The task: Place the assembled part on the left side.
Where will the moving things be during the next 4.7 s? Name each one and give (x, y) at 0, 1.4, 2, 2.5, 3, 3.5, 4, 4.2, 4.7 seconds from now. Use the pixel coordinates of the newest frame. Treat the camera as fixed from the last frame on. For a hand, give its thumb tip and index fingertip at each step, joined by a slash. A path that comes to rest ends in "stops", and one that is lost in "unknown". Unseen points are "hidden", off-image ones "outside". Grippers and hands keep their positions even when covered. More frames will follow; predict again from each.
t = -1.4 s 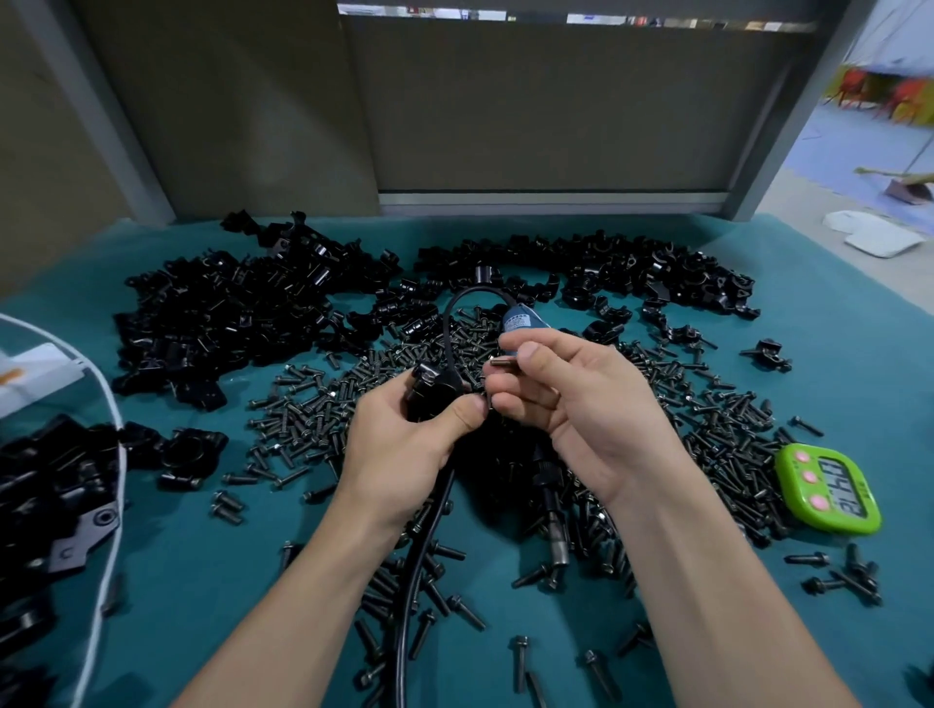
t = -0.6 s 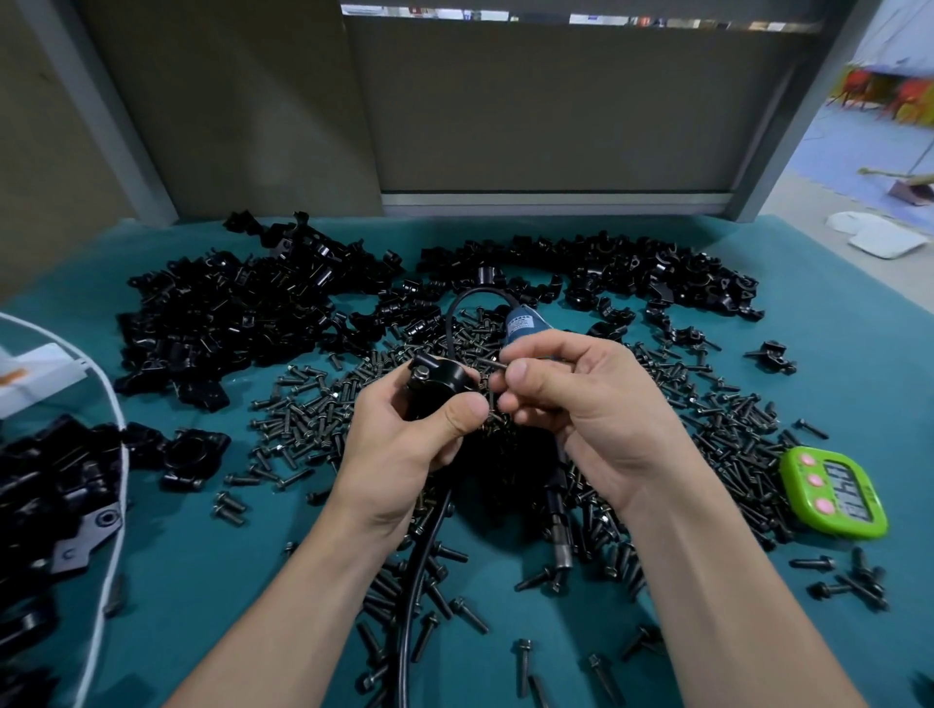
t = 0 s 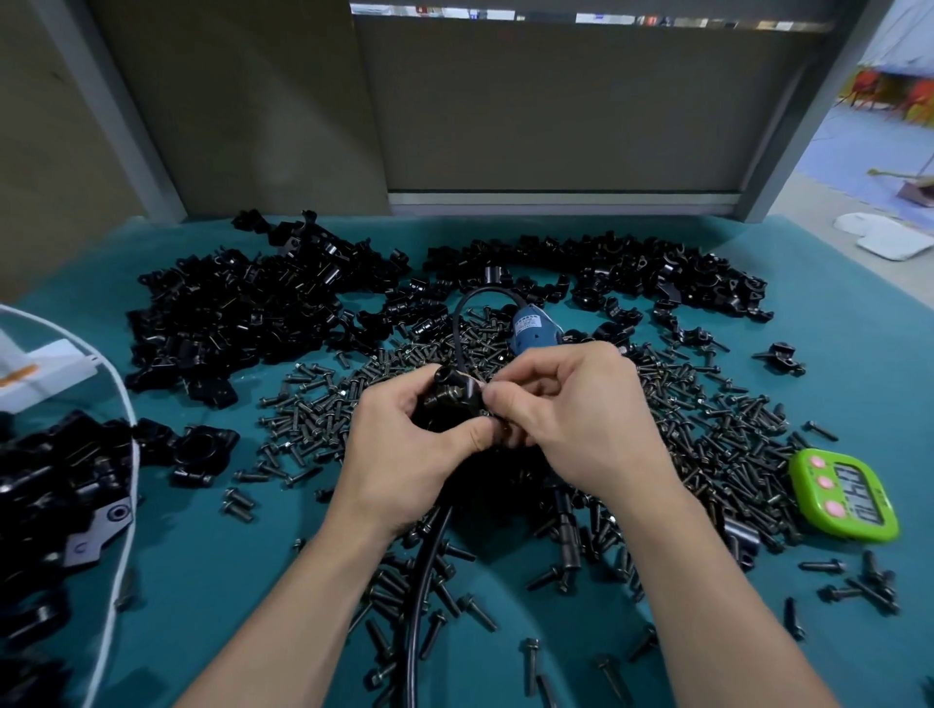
black ring clamp assembly: (450, 399) (426, 406) (458, 403) (464, 403) (458, 400) (462, 404) (452, 412) (433, 413) (417, 407)
blue corded electric screwdriver: (537, 339) (537, 339) (537, 339) (537, 339) (537, 339) (537, 339) (537, 339) (540, 395) (585, 360)
left hand: (505, 424)/(489, 400) (462, 379)/(442, 429) (499, 398)/(477, 371) (489, 408)/(478, 361) (491, 406)/(478, 367) (491, 406)/(484, 362) (433, 352)/(457, 414) (413, 382)/(391, 433) (386, 381)/(373, 437)
right hand: (490, 391)/(492, 402) (475, 376)/(496, 431) (496, 366)/(487, 403) (498, 350)/(523, 414) (495, 357)/(516, 413) (492, 371)/(500, 414) (482, 371)/(505, 422) (526, 362)/(541, 364) (571, 346)/(559, 343)

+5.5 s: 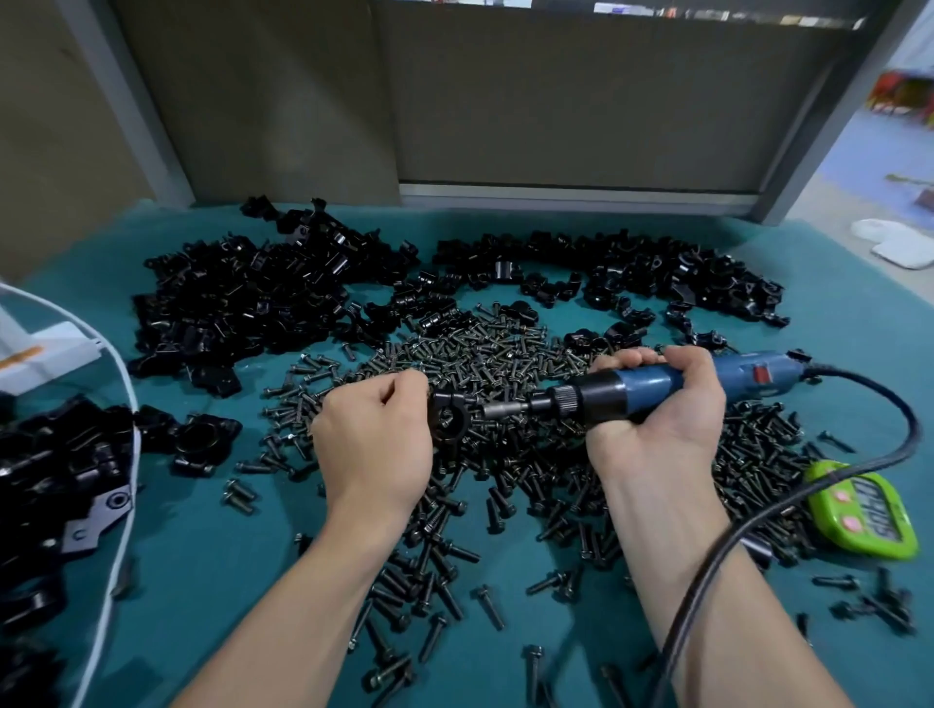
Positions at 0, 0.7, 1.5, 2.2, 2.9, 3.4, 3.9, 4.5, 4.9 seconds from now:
black ring clamp assembly: (447, 415) (443, 421) (446, 428) (448, 430) (436, 428) (386, 383) (419, 373) (458, 378) (483, 376)
blue corded electric screwdriver: (649, 388) (639, 386) (636, 387) (637, 390) (654, 373) (654, 382) (588, 366) (531, 363) (531, 363)
left hand: (407, 385)/(408, 445) (394, 396)/(405, 456) (396, 393)/(406, 453) (396, 397)/(411, 456) (390, 385)/(390, 443) (365, 358)/(363, 400) (407, 337)/(410, 347) (473, 401)/(444, 338) (469, 393)/(470, 317)
right hand: (646, 340)/(655, 349) (640, 337)/(650, 342) (635, 339)/(644, 346) (631, 343)/(640, 347) (631, 331)/(647, 332) (635, 335)/(648, 327) (558, 357)/(615, 299) (479, 361)/(474, 364) (480, 412)/(480, 354)

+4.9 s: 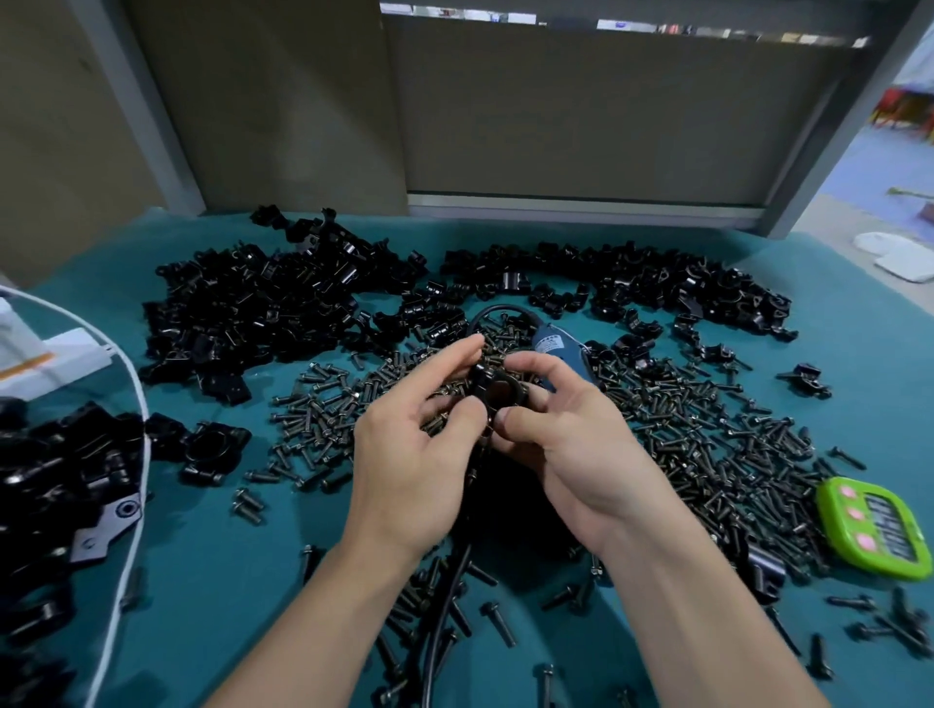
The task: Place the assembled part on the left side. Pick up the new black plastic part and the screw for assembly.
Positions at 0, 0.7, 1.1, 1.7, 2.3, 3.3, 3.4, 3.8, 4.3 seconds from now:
black ring clamp assembly: (493, 388) (488, 409) (407, 387) outside hidden hidden hidden hidden hidden
black plastic clamp bracket: hidden hidden hidden hidden hidden (339, 343) (358, 330) (403, 347) (324, 380)
left hand: (480, 405)/(482, 329) (466, 389)/(461, 338) (406, 365)/(415, 330) outside (77, 487)/(65, 432) (326, 388)/(295, 313) (333, 388)/(305, 295) (397, 362)/(387, 308) (315, 356)/(317, 331)
right hand: (489, 424)/(490, 365) (480, 390)/(463, 360) (429, 430)/(418, 376) outside (228, 426)/(193, 366) (358, 352)/(342, 312) (359, 352)/(362, 309) (372, 377)/(408, 348) (395, 361)/(408, 327)

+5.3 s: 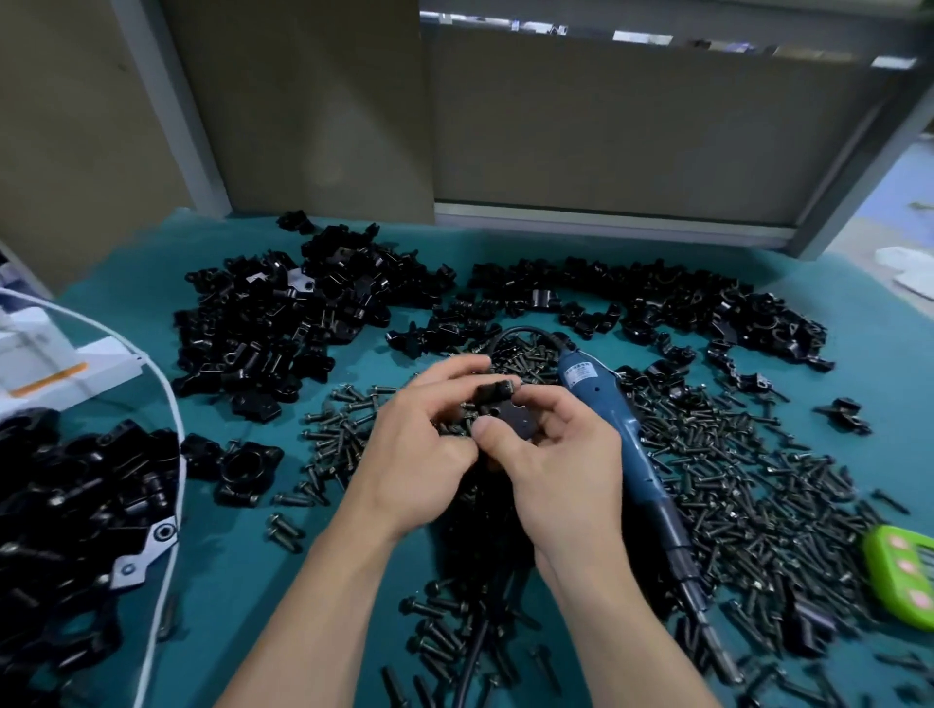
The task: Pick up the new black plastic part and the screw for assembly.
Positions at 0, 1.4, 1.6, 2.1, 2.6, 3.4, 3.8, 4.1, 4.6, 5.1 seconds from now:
black plastic clamp bracket: (499, 409) (463, 392) (435, 390) (423, 391) (429, 388) (459, 413) (476, 471) (472, 465) (450, 461) (460, 433)
black plastic curved clamp cap: hidden hidden hidden hidden (521, 294) (507, 424) (511, 418) (495, 438) (496, 421) (497, 406)
left hand: (459, 446)/(514, 378) (470, 414)/(487, 392) (449, 430)/(469, 404) (423, 432)/(451, 403) (442, 426)/(464, 409) (500, 433)/(502, 402) (521, 442)/(515, 473) (501, 412)/(515, 460) (485, 407)/(470, 472) (450, 356)/(493, 420)
right hand: (470, 424)/(495, 386) (599, 347)/(565, 338) (562, 324)/(546, 305) (532, 305)/(524, 286) (522, 303)/(497, 284) (504, 432)/(498, 414) (495, 436)/(500, 403) (490, 444)/(481, 410) (487, 449)/(473, 409) (488, 443)/(513, 439)

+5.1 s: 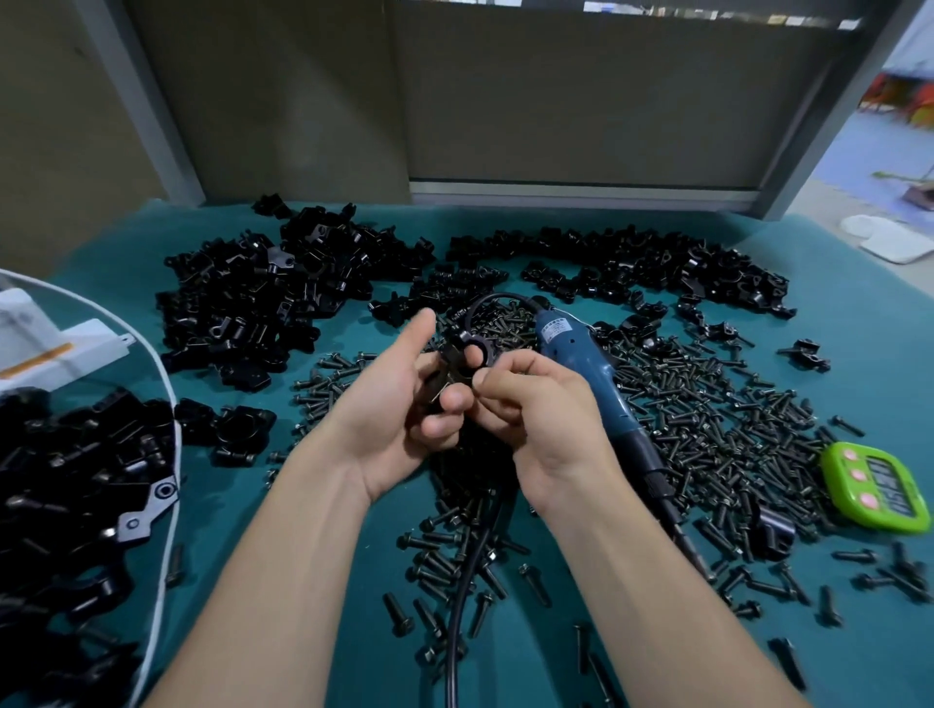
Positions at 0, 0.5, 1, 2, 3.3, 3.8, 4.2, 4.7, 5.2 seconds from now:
black plastic clamp bracket: (442, 380) (446, 377) (440, 386) (468, 365) (322, 325) (314, 323) (306, 326) (323, 327) (339, 329)
black plastic curved clamp cap: (476, 352) (462, 365) (467, 372) (489, 361) (343, 296) (335, 295) (328, 296) (344, 298) (360, 302)
left hand: (429, 308)/(473, 365) (448, 331)/(464, 381) (425, 319)/(431, 373) (477, 375)/(478, 338) (320, 293)/(346, 290) (311, 288)/(335, 289) (303, 291)/(325, 292) (323, 294)/(342, 293) (345, 293)/(362, 291)
right hand: (469, 389)/(492, 380) (461, 390)/(466, 356) (444, 402)/(447, 357) (474, 386)/(467, 343) (448, 434)/(420, 407) (420, 456)/(425, 454) (450, 440)/(443, 427) (512, 403)/(481, 407) (531, 398)/(503, 399)

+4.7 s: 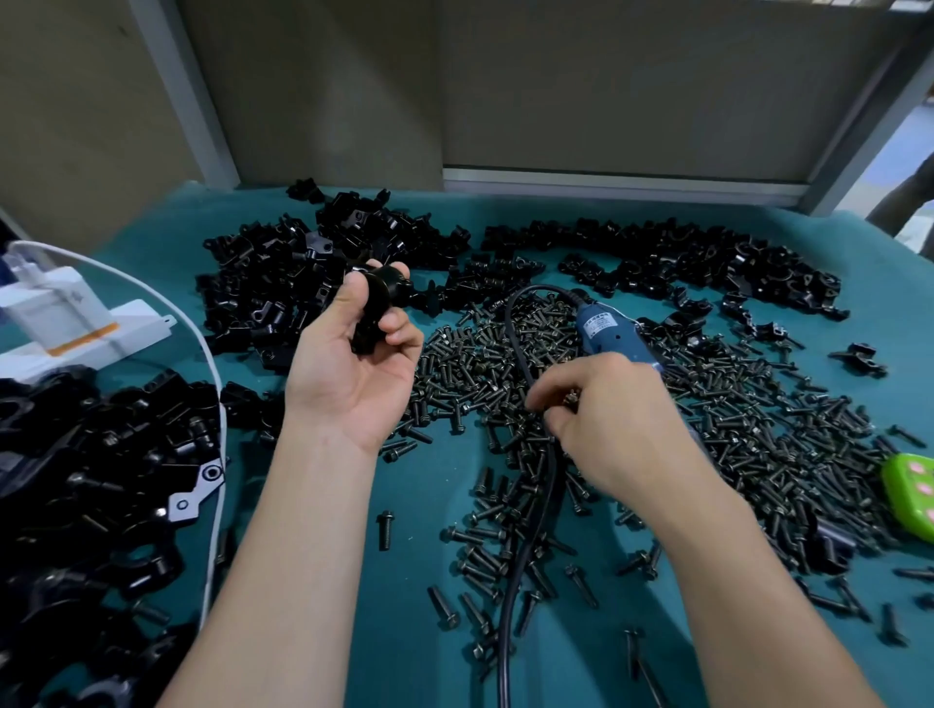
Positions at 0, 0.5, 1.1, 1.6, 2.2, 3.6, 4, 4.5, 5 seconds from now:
black plastic clamp bracket: (369, 315) (387, 318) (396, 320) (498, 365) (510, 368) (516, 389) (505, 369) (514, 369) (516, 360)
black plastic curved clamp cap: (391, 286) (409, 290) (417, 294) (517, 354) (529, 360) (540, 384) (527, 366) (543, 356) (531, 347)
dark metal flange screw: hidden hidden hidden (566, 334) (543, 351) (538, 358) (535, 355) (554, 338) hidden
left hand: (371, 281)/(388, 281) (392, 281)/(413, 279) (402, 285)/(417, 286) (513, 366)/(529, 353) (532, 380)/(549, 349) (538, 370)/(564, 393) (523, 371)/(552, 369) (531, 368)/(553, 352) (531, 354)/(563, 347)
right hand: (556, 400)/(525, 402) (576, 395)/(548, 395) (545, 425)/(533, 431) (578, 334)/(569, 329) (549, 350)/(547, 365) (548, 342)/(541, 359) (542, 351)/(531, 347) (562, 347)/(551, 324) (546, 347)/(532, 331)

